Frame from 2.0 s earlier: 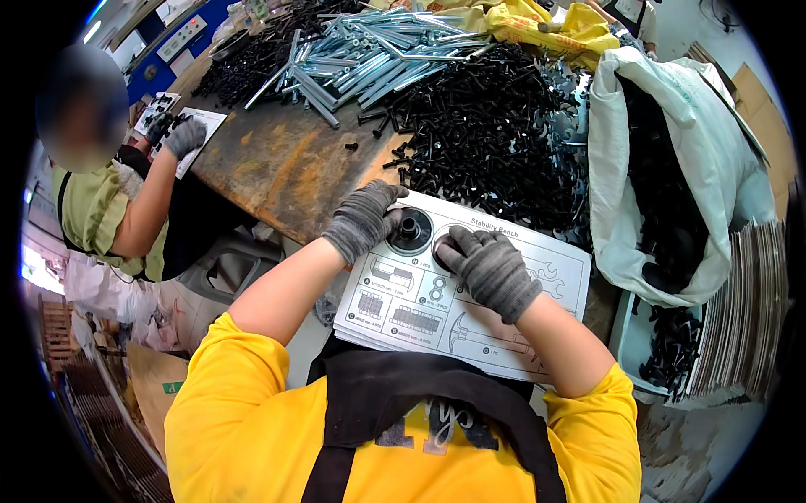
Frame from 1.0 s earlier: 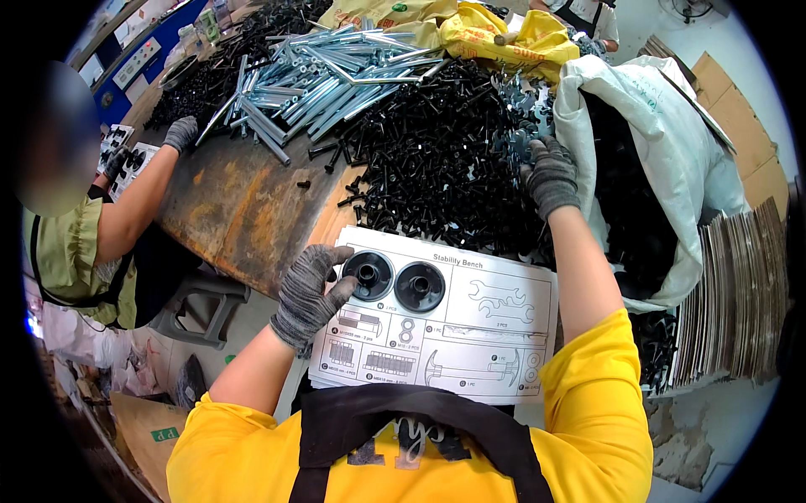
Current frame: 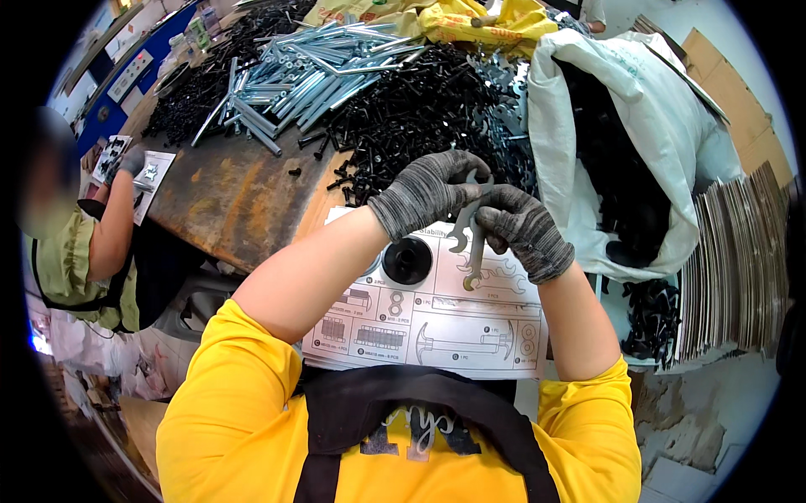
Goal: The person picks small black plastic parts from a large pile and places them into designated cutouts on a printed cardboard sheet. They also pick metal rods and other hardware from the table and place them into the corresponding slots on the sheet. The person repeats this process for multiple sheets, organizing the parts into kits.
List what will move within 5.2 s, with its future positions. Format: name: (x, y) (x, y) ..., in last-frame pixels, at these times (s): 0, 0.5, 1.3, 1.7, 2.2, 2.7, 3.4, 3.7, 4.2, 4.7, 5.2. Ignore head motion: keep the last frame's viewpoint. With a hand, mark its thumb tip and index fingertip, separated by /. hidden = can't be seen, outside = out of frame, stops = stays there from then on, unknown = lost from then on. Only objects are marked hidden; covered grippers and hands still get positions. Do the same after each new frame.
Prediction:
flat silver wrench: (465, 216) (464, 267) (492, 266) (492, 266) (483, 264) stops
flat silver wrench: (477, 249) (502, 282) (498, 282) (498, 280) (487, 283) stops
long black bolt: hidden hidden hidden hidden hidden (310, 152) (327, 289) (328, 293) (335, 293) (342, 293) (353, 293)
long black bolt: hidden hidden hidden hidden hidden hidden (372, 302) (372, 304) (365, 306) (359, 308) (354, 300)
left hand: (479, 195)/(483, 167) (448, 261)/(456, 253) (465, 263)/(467, 257) (467, 259)/(474, 242) (324, 152)/(308, 132) (320, 165)/(306, 149) (320, 291)/(325, 281) (318, 297)/(313, 293) (329, 296)/(322, 291) (326, 298)/(333, 286) (342, 308)/(346, 288)
right hand: (482, 212)/(477, 205) (517, 291)/(522, 272) (512, 291)/(518, 274) (522, 290)/(529, 270) (542, 291)/(547, 270) (479, 297)/(482, 279) (388, 312)/(386, 296) (390, 327)/(393, 306) (378, 312)/(383, 306) (389, 325)/(384, 309) (383, 307)/(382, 294)

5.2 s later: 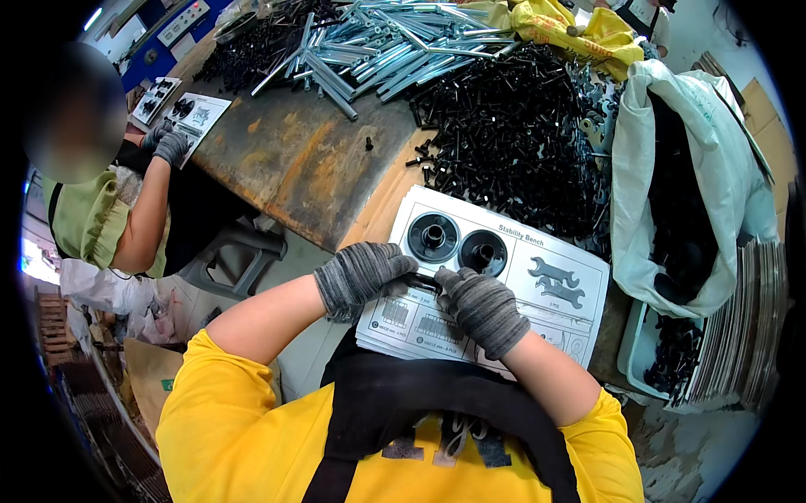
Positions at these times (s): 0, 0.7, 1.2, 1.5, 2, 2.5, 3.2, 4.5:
short black bolt: (368, 143) (391, 152) (407, 158) (394, 240) (390, 290) (402, 312) (396, 314) (358, 302)
short black bolt: hidden (429, 160) (440, 170) (438, 250) (391, 312) (405, 322) stops
left hand: (403, 290)/(412, 270) (371, 153)/(374, 148) (403, 162)/(401, 156) (385, 244)/(396, 235) (381, 301)/(391, 290) (396, 327)/(405, 307) (400, 326)/(403, 294) (342, 125)/(342, 124)
right hand: (447, 297)/(448, 283) (453, 181)/(436, 170) (455, 179)/(449, 171) (449, 255)/(439, 240) (405, 316)/(401, 303) (413, 328)/(420, 314) (431, 338)/(430, 321) (652, 326)/(661, 321)

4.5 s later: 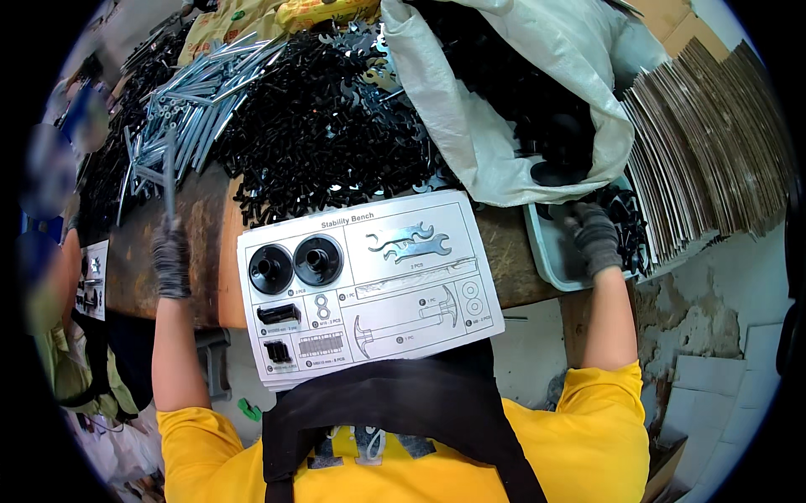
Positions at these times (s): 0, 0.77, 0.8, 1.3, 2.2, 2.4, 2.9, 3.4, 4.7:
printed cardboard kit sheet: (368, 287) (368, 287) (368, 287) (368, 287) (351, 284) (311, 286) (218, 304) (196, 285) (169, 276)
round black plastic disc: (271, 268) (271, 268) (271, 268) (271, 268) (268, 270) (232, 268) (155, 276) (144, 260) (127, 255)
round black plastic disc: (317, 260) (317, 260) (317, 260) (317, 260) (315, 259) (275, 264) (177, 275) (163, 261) (140, 255)
flat silver wrench: (399, 236) (399, 236) (399, 236) (399, 236) (396, 235) (354, 244) (232, 263) (205, 255) (178, 246)
flat silver wrench: (418, 249) (418, 249) (418, 249) (418, 249) (408, 251) (365, 263) (239, 278) (216, 267) (176, 260)
long black bolt: (277, 311) hidden hidden hidden (268, 311) (229, 310) (148, 311) (137, 292) (124, 281)
long black bolt: (278, 318) hidden hidden hidden (269, 319) (230, 317) (148, 317) (137, 297) (124, 285)
short black bolt: (273, 351) hidden hidden hidden (275, 348) (233, 343) (149, 334) (138, 317) (122, 304)
short black bolt: (282, 352) hidden hidden hidden (272, 352) (228, 347) (146, 339) (137, 318) (123, 304)
silver metal rod: (170, 176) (416, 280) (415, 280) (414, 281) (414, 277) (370, 288) (241, 298) (210, 287) (184, 276)
black T-shaped plastic part: (567, 220) (485, 274) (467, 284) (440, 304) (440, 306) (390, 321) (247, 333) (215, 316) (176, 304)
left hand: (177, 217)/(178, 215) (360, 297)/(360, 279) (359, 296)/(360, 279) (292, 287)/(298, 272) (258, 363)/(259, 349) (206, 346)/(221, 334) (188, 353)/(196, 326) (170, 335)/(174, 315) (226, 218)/(224, 208)
right hand: (566, 218)/(576, 206) (494, 283)/(495, 263) (482, 291)/(482, 269) (451, 304)/(446, 275) (487, 259)/(475, 239) (452, 282)/(440, 261) (308, 319)/(285, 293) (275, 311)/(254, 285) (319, 260)/(306, 250)

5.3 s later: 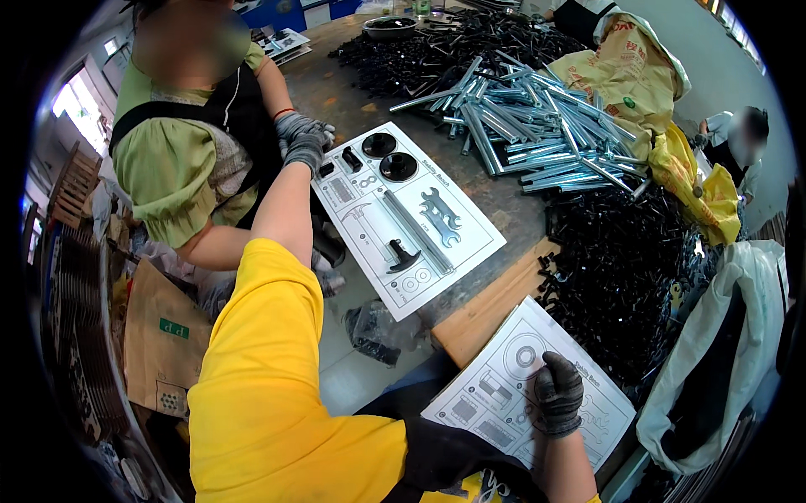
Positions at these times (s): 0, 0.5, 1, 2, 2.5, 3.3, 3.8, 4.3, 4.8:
silver metal rod: hidden hidden hidden (605, 314) (571, 438) stops
round black plastic disc: hidden hidden hidden hidden hidden (558, 381) (536, 366) (553, 371) (562, 380)
round black plastic disc: hidden hidden hidden hidden (697, 423) (601, 397) (563, 390) (573, 393) (573, 393)
left hand: (310, 151)/(331, 142) (315, 154)/(331, 151) (485, 175)/(498, 157) (557, 317)/(554, 303) (535, 418)/(547, 409) (546, 353)/(557, 337) (516, 354)/(533, 339) (530, 348)/(544, 318) (555, 353)/(569, 333)
right hand: (544, 373)/(547, 358) (544, 377)/(546, 362) (538, 371)/(539, 356) (673, 417)/(682, 403) (692, 428)/(702, 423) (586, 394)/(585, 376) (550, 386)/(560, 368) (620, 362)/(631, 346) (645, 357)/(662, 344)

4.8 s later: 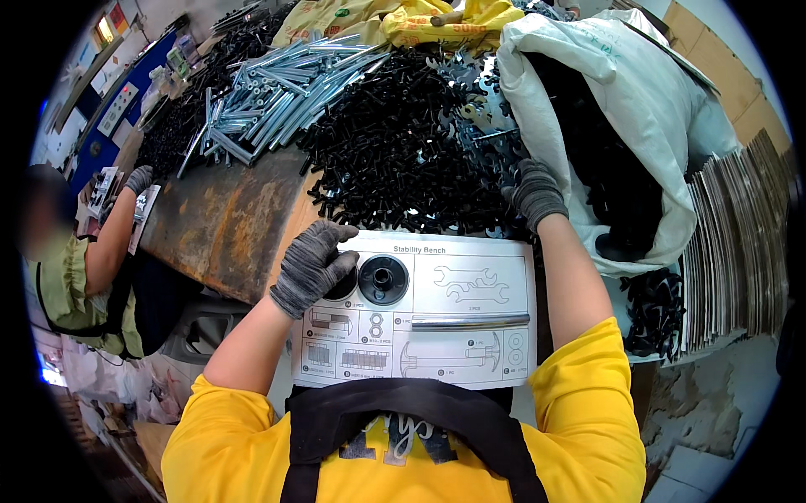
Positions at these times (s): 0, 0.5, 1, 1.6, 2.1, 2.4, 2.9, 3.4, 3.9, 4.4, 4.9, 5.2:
flat silver wrench: hidden hidden (461, 247) (459, 267) (460, 273) stops
flat silver wrench: hidden hidden (490, 265) (475, 299) (473, 294) stops
black T-shaped plastic part: hidden hidden hidden hidden hidden hidden hidden hidden (599, 308) (475, 354) stops
left hand: (353, 258)/(353, 233) (364, 257)/(366, 232) (468, 243)/(482, 201) (437, 268)/(439, 250) (435, 274)/(438, 266) (438, 275)/(440, 268) (435, 282)/(443, 269) (396, 249)/(404, 230) (294, 239)/(295, 228) (301, 246)/(302, 236) (309, 201)/(304, 180) (321, 145)/(325, 123)
right hand: (507, 192)/(520, 168) (503, 180)/(505, 171) (494, 230)/(490, 219) (489, 293)/(488, 266) (493, 298)/(495, 284) (496, 299)/(505, 282) (528, 296)/(535, 283) (619, 277)/(627, 265) (608, 308)/(616, 292) (484, 357)/(487, 347) (490, 295)/(490, 273) (435, 283)/(433, 264)

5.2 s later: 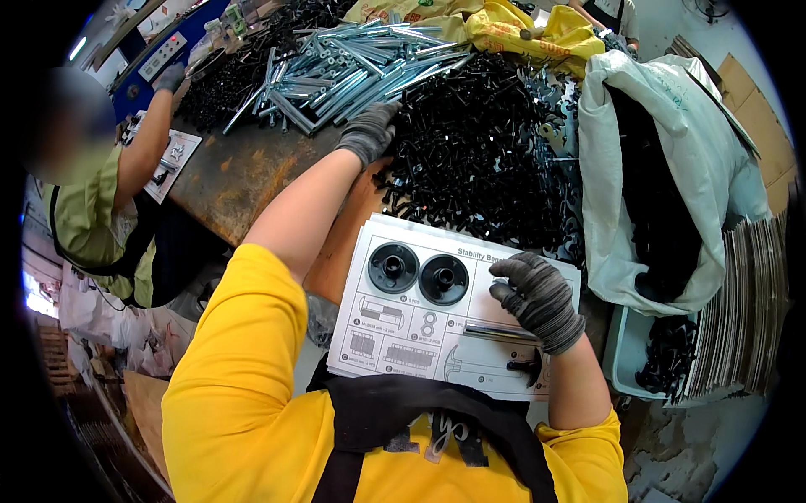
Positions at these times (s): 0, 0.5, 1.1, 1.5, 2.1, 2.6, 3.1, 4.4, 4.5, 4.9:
long black bolt: hidden hidden (392, 270) (360, 299) (365, 303) (378, 304) (389, 307) stops
long black bolt: hidden hidden (409, 279) (410, 321) (409, 318) (395, 320) (388, 314) stops
left hand: (391, 129)/(399, 108) (397, 120)/(404, 114) (382, 282)/(399, 259) (348, 306)/(351, 296) (356, 303)/(352, 300) (361, 310)/(366, 299) (371, 324)/(373, 301) (359, 201)/(364, 192) (360, 202)/(362, 193) (372, 197)/(368, 190)
right hand: (496, 292)/(499, 273) (492, 299)/(493, 281) (417, 297)/(411, 270) (422, 338)/(420, 318) (412, 331)/(420, 315) (410, 334)/(408, 316) (405, 327)/(406, 303) (406, 208)/(396, 203) (401, 209)/(394, 204) (405, 196)/(407, 189)

